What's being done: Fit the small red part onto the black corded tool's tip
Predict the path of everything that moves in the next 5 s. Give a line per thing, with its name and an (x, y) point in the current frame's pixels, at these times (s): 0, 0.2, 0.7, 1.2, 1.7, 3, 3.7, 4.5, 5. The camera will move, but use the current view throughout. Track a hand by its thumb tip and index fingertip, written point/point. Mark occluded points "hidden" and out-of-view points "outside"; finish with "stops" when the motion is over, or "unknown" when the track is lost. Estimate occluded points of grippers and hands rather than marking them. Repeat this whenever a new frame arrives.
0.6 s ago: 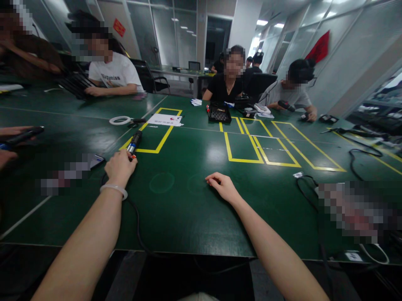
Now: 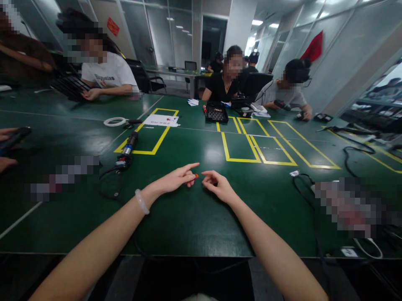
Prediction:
black corded electric screwdriver: (128, 149) (128, 149) (128, 149) (128, 149) (127, 148) (197, 161) (204, 166) (204, 163) (180, 153)
small red part: (197, 176) (199, 182) (203, 180) (201, 183) (201, 182) (204, 178) (203, 180) (203, 181) (177, 174)
left hand: (196, 176)/(201, 166) (201, 182)/(204, 167) (202, 184)/(204, 180) (201, 184)/(201, 180) (139, 158)/(123, 148) (197, 181)/(194, 165) (202, 187)/(202, 169) (204, 184)/(204, 167) (180, 171)/(179, 157)

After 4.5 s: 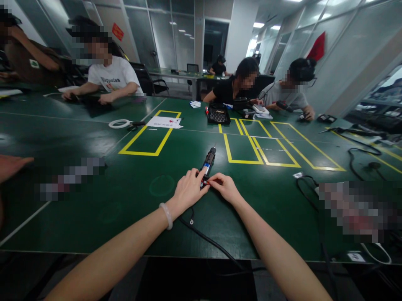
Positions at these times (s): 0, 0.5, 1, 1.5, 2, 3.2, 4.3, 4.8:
black corded electric screwdriver: (207, 165) (184, 155) (140, 149) (134, 148) (134, 150) (134, 150) (137, 151) (176, 156)
small red part: (206, 182) (180, 175) (156, 169) (133, 163) (155, 157) (205, 183) stops
left hand: (207, 185)/(207, 169) (183, 173)/(182, 158) (140, 162)/(134, 153) (136, 164)/(130, 161) (153, 157)/(155, 155) (204, 185)/(204, 183) (146, 165)/(134, 159) (179, 173)/(173, 161)

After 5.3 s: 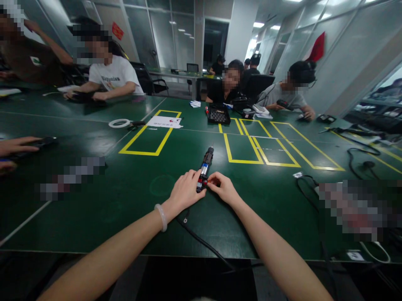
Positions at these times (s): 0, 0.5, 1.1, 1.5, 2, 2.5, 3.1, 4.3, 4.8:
black corded electric screwdriver: (205, 167) (206, 167) (204, 166) (188, 156) (145, 149) (138, 148) stops
small red part: (205, 182) (204, 183) hidden hidden hidden (134, 162) hidden (203, 184) (204, 184)
left hand: (204, 189)/(202, 171) (204, 188)/(202, 171) (203, 184)/(201, 168) (187, 173)/(183, 159) (147, 162)/(139, 153) (138, 164)/(132, 158) (152, 158)/(149, 159) (202, 186)/(204, 184) (195, 179)/(197, 171)

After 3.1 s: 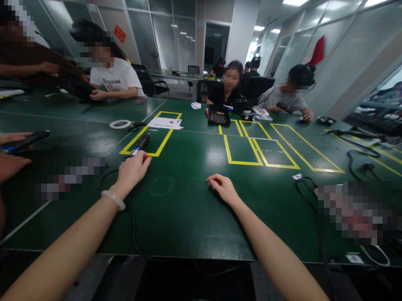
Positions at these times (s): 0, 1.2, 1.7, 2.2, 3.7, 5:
black corded electric screwdriver: (138, 148) (138, 148) (138, 148) hidden (201, 169) (202, 168)
left hand: (153, 159)/(150, 159) (202, 187)/(203, 185) (195, 180)/(196, 171) unknown
right hand: (211, 181)/(207, 181) (203, 187)/(205, 182) (205, 186)/(207, 184) (205, 186)/(208, 185) (204, 185)/(206, 186) (208, 184)/(205, 185)

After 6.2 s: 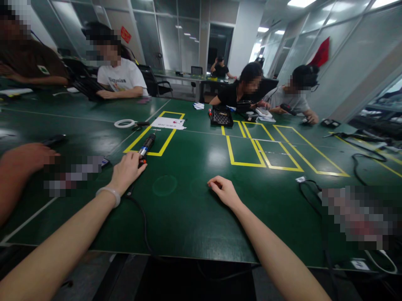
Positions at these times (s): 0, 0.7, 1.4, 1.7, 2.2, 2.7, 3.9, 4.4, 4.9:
black corded electric screwdriver: (145, 149) (144, 150) (144, 150) (144, 150) (144, 150) (144, 150) (145, 150) (173, 157) (208, 167)
small red part: (144, 161) (200, 180) (206, 183) (206, 185) (206, 184) (206, 183) (204, 184) (205, 184) (212, 181)
left hand: (146, 164)/(141, 156) (201, 177)/(205, 172) (205, 186)/(205, 185) (205, 186)/(206, 183) (205, 186)/(206, 183) (206, 187)/(208, 182) (147, 165)/(140, 157) (177, 172)/(171, 162) (210, 186)/(206, 172)
right hand: (211, 184)/(208, 186) (208, 187)/(206, 182) (205, 188)/(206, 183) (206, 188)/(207, 183) (208, 183)/(207, 185) (208, 183)/(207, 185) (207, 186)/(207, 183) (208, 186)/(207, 183) (213, 183)/(214, 178)

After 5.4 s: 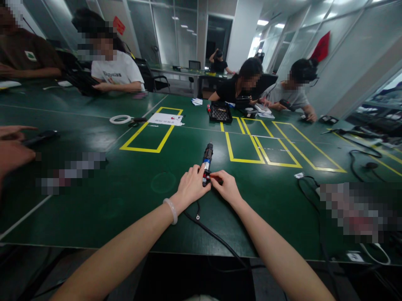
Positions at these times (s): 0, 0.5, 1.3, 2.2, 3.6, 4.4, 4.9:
black corded electric screwdriver: (207, 164) (204, 161) (150, 145) (145, 146) (145, 146) (144, 147) (162, 150)
small red part: (210, 177) hidden hidden (186, 166) (207, 177) stops
left hand: (208, 182)/(206, 165) (206, 178)/(204, 162) (153, 159)/(148, 149) (186, 160)/(186, 164) (206, 180)/(207, 178) (149, 160)/(141, 153) (169, 166)/(161, 155)

